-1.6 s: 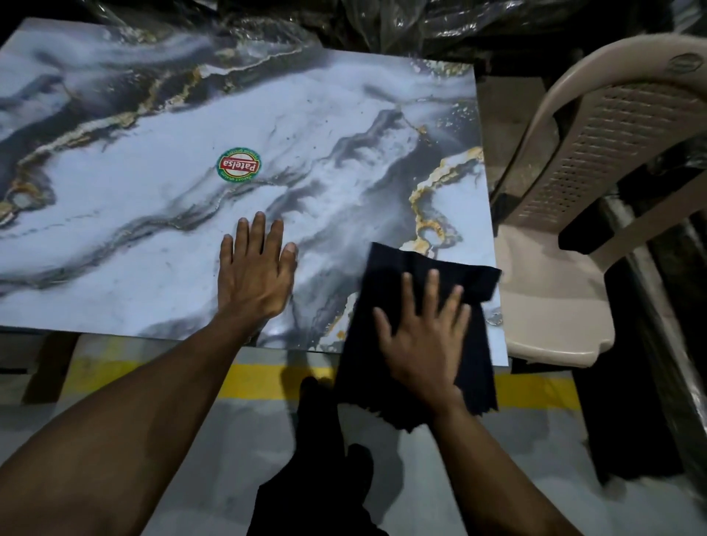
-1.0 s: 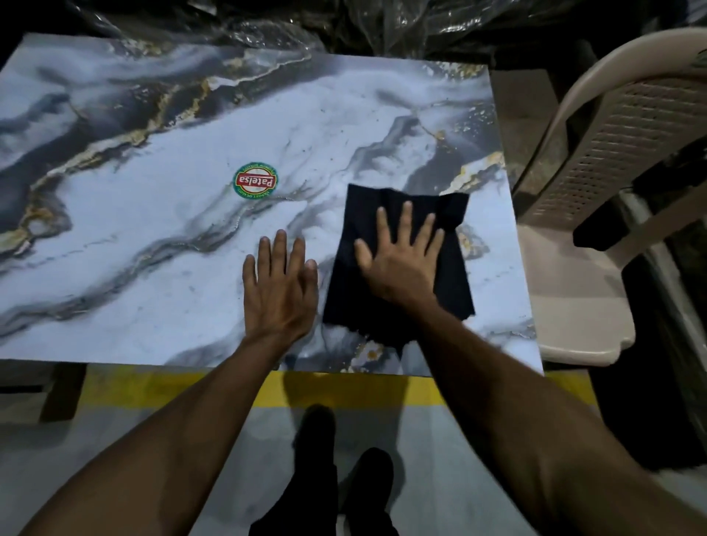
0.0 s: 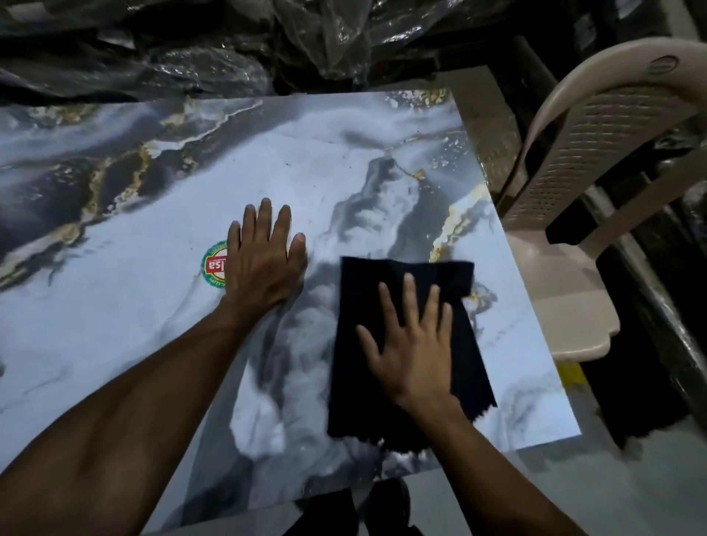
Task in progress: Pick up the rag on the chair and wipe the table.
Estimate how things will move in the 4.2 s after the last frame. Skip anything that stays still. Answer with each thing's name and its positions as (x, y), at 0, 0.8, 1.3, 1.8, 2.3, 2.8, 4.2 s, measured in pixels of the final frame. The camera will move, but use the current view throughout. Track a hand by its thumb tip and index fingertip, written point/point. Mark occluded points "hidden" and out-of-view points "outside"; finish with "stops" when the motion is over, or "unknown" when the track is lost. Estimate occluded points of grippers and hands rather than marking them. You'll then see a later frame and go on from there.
dark navy rag: (409, 351) (386, 201) (465, 255) (390, 315) (449, 198) (385, 216) (391, 127)
left hand: (296, 239)/(281, 213) (292, 230)/(269, 205) (292, 230)/(273, 211) (293, 231)/(275, 211) (293, 226)/(274, 210) (283, 198)/(262, 176) (279, 198)/(260, 177)
right hand: (364, 329)/(386, 290) (348, 188)/(367, 160) (432, 232)/(457, 208) (348, 299)/(363, 264) (421, 178)/(446, 159) (347, 204)/(358, 174) (356, 115)/(372, 93)

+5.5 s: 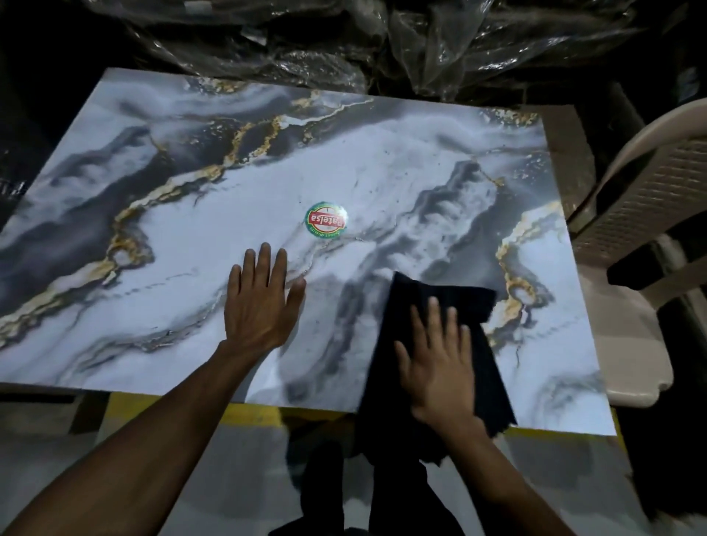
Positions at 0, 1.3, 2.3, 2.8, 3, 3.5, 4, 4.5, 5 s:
dark navy rag: (434, 367) (392, 317) (410, 387) (364, 358) (427, 353) (250, 360) (343, 329) (449, 319) (303, 269)
left hand: (298, 281)/(278, 257) (285, 282)/(276, 256) (283, 282)/(276, 254) (277, 277)/(276, 264) (258, 258)/(252, 226) (238, 227)/(237, 199) (234, 225)/(234, 202) (229, 221)/(234, 203) (221, 212)/(218, 191)
right hand: (398, 345)/(415, 317) (354, 296)/(380, 265) (365, 367)/(389, 329) (321, 335)/(348, 296) (380, 319)/(419, 287) (211, 357)/(225, 317) (317, 297)/(350, 279) (416, 284)/(455, 274) (268, 257)/(292, 233)

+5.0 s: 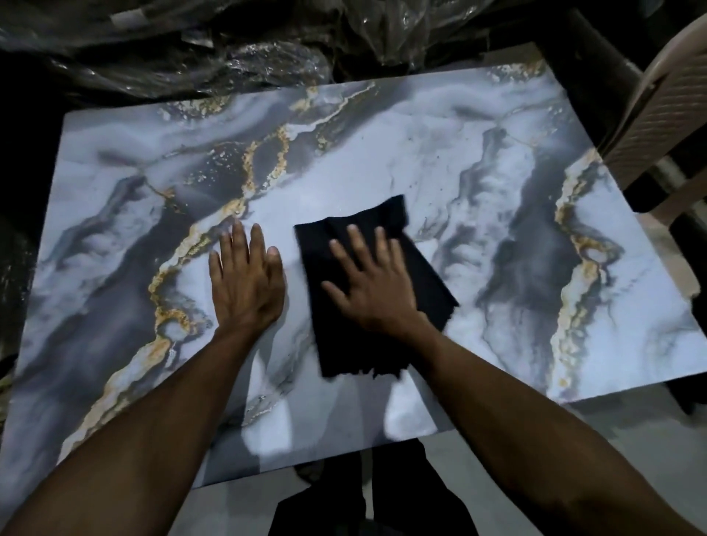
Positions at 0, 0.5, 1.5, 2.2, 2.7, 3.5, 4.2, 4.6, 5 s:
dark navy rag: (368, 287) (401, 219) (349, 189) (368, 149) (491, 121) (444, 130) (385, 182) (346, 121) (262, 161)
left hand: (269, 251)/(252, 227) (273, 249)/(253, 229) (297, 183)/(275, 168) (300, 182)/(277, 170) (303, 181)/(277, 169) (304, 176)/(277, 169) (229, 178)/(206, 169) (185, 189)/(163, 177) (181, 180)/(161, 168)
right hand: (331, 286)/(342, 251) (364, 207)/(384, 176) (314, 186)/(316, 151) (331, 139)/(344, 111) (460, 104)/(487, 89) (407, 119)/(422, 97) (346, 177)/(353, 151) (307, 108)/(329, 84) (226, 157)/(237, 131)

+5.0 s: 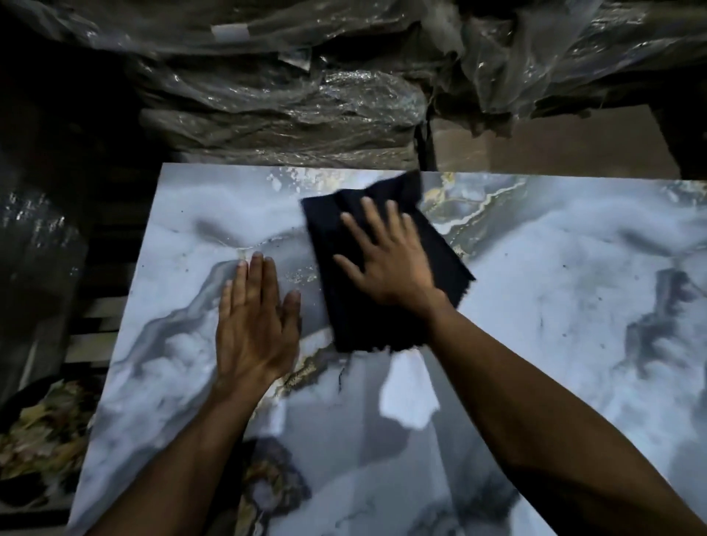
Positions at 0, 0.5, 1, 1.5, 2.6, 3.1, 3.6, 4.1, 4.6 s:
dark navy rag: (379, 263) (422, 213) (506, 343) (381, 391) (535, 433) (477, 269) outside (473, 416) outside
left hand: (293, 291)/(263, 257) (300, 291)/(265, 253) (295, 295)/(267, 262) (284, 294)/(268, 262) (298, 294)/(268, 259) (293, 292)/(268, 257) (302, 385)/(283, 351) (285, 495)/(257, 437) (277, 501)/(258, 441)
right hand: (342, 257)/(353, 217) (379, 195)/(401, 163) (460, 317)/(486, 284) (336, 373)/(354, 326) (488, 398)/(523, 364) (434, 249)/(464, 218) (436, 527)/(464, 467) (424, 400)/(453, 352) outside/(521, 492)

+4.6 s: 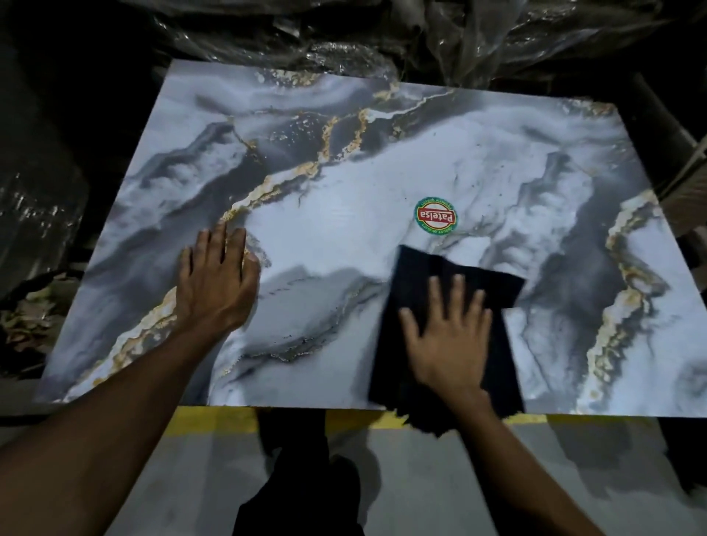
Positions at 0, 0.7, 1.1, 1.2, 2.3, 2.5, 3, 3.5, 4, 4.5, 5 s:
dark navy rag: (447, 338) (337, 336) (484, 292) (450, 268) (380, 385) (457, 349) (240, 340) (372, 274) (269, 288) (369, 162) (324, 202)
left hand: (248, 256)/(236, 228) (242, 252)/(235, 227) (245, 254)/(236, 229) (244, 253)/(234, 229) (238, 258)/(232, 242) (237, 267)/(233, 248) (148, 276)/(149, 248) (147, 272)/(150, 243) (181, 221)/(176, 210) (204, 200)/(190, 176) (206, 202)/(186, 178)
right hand: (407, 314)/(435, 286) (292, 328)/(309, 289) (448, 266)/(481, 246) (411, 247)/(443, 223) (337, 366)/(353, 329) (406, 320)/(440, 292) (190, 329)/(217, 288) (340, 246)/(375, 226) (225, 273)/(251, 243) (334, 143)/(366, 127) (284, 190)/(307, 168)

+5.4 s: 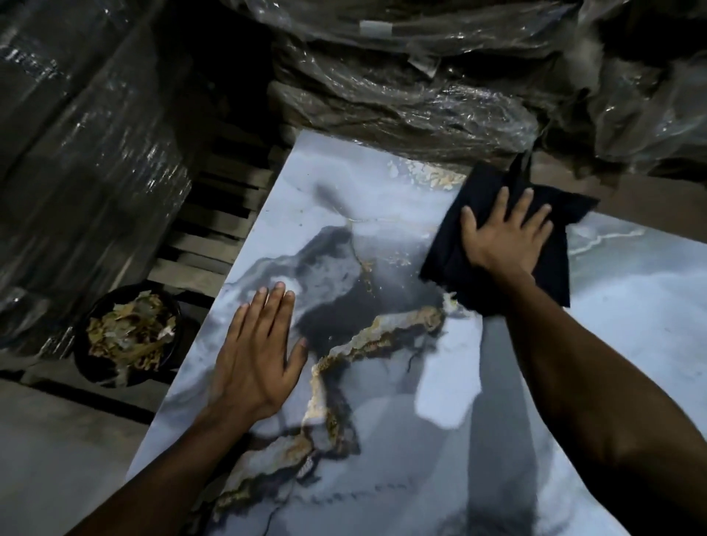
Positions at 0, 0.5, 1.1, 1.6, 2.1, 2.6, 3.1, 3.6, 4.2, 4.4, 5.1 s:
dark navy rag: (504, 239) (378, 275) (370, 187) (294, 254) (413, 283) (339, 359) (333, 236) (398, 256) (244, 355) (208, 437) outside
left hand: (303, 333)/(285, 293) (301, 337)/(284, 294) (301, 338)/(275, 297) (232, 385)/(202, 356) (230, 402)/(195, 363) (230, 408)/(195, 365) (226, 403)/(193, 362) (230, 401)/(196, 360) (104, 494)/(116, 460) outside/(88, 534) (50, 533)/(80, 485)
right hand: (467, 211)/(508, 193) (334, 264)/(354, 225) (326, 179)/(344, 145) (254, 263)/(249, 235) (360, 274)/(393, 236) (291, 362)/(302, 310) (282, 228)/(304, 194) (347, 249)/(367, 212) (195, 382)/(215, 357) (148, 468)/(172, 439) outside

